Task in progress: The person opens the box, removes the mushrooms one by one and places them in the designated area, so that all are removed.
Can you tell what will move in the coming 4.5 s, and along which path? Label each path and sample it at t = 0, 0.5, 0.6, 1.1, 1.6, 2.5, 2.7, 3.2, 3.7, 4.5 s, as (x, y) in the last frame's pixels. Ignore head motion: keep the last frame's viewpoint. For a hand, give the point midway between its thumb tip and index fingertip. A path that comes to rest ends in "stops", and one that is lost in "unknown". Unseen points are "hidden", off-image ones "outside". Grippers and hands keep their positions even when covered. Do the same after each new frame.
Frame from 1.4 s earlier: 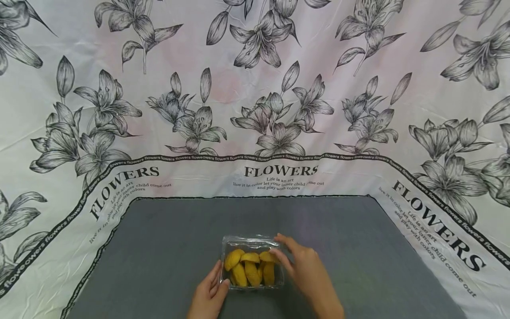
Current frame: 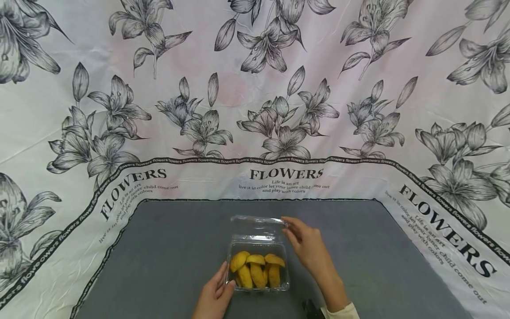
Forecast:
clear plastic box lid: (257, 229) (257, 227) (258, 226) (258, 223) (259, 220) (258, 219) (257, 219) (256, 221) (255, 224) (257, 228)

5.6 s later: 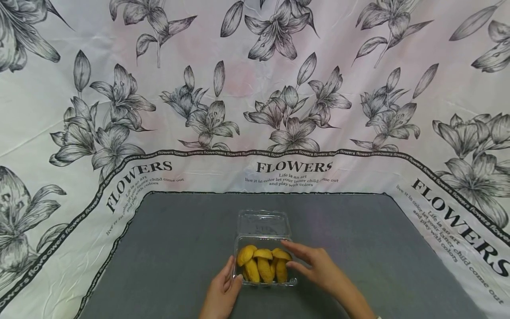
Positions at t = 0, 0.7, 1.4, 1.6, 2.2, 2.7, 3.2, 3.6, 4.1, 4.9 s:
yellow mushroom: (281, 265) (282, 265) (299, 248) (306, 246) (310, 243) (308, 245) stops
right hand: (288, 252) (285, 253) (304, 232) (311, 229) (315, 225) (310, 228) (308, 232) (308, 233) (306, 231) (290, 234)

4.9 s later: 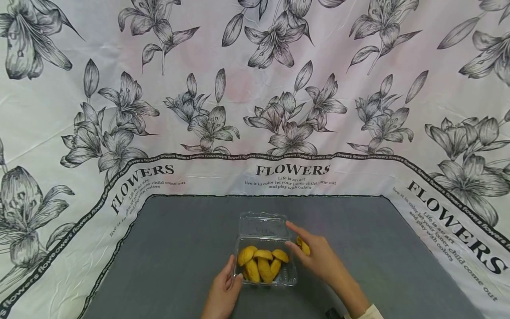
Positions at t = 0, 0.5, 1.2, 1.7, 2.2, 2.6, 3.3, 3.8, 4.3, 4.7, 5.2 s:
yellow mushroom: (264, 266) (264, 266) (264, 266) (264, 266) (264, 266) (264, 266) (269, 262) (275, 257) (284, 253) (291, 249) (303, 246)
right hand: (289, 233) (277, 245) (269, 252) (265, 253) (265, 253) (265, 252) (269, 247) (276, 243) (286, 238) (294, 234) (308, 232)

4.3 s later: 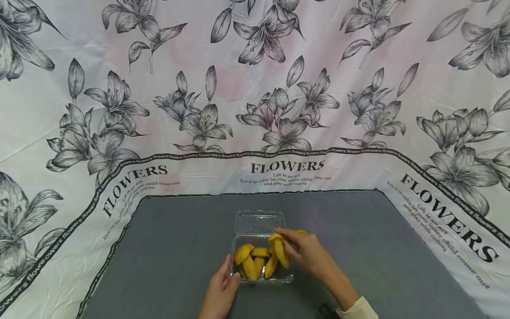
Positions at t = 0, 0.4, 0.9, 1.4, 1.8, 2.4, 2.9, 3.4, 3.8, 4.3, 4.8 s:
yellow mushroom: (280, 250) (287, 246) (299, 242) (311, 239) (319, 239) (322, 241) stops
right hand: (281, 235) (290, 231) (303, 228) (316, 226) (323, 226) (326, 227) stops

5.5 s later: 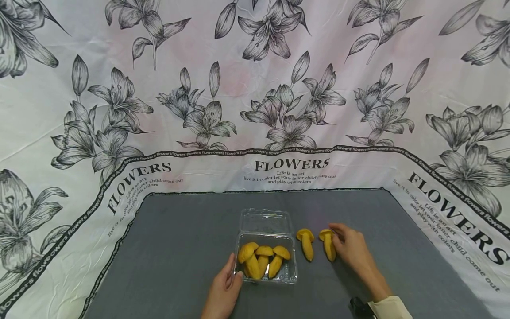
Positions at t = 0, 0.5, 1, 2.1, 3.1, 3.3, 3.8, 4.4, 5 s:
right hand: (334, 228) (331, 226) (322, 225) (305, 220) (286, 230) (281, 235) (266, 242) (257, 245) (251, 248)

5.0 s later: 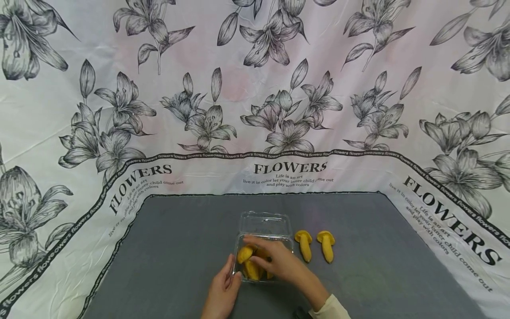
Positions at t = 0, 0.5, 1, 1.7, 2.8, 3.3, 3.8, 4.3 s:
yellow mushroom: (249, 263) (249, 263) (249, 262) (249, 261) (262, 251) (271, 246) (281, 244) (292, 242)
right hand: (250, 248) (249, 249) (247, 251) (248, 250) (264, 237) (274, 233) (283, 231) (295, 229)

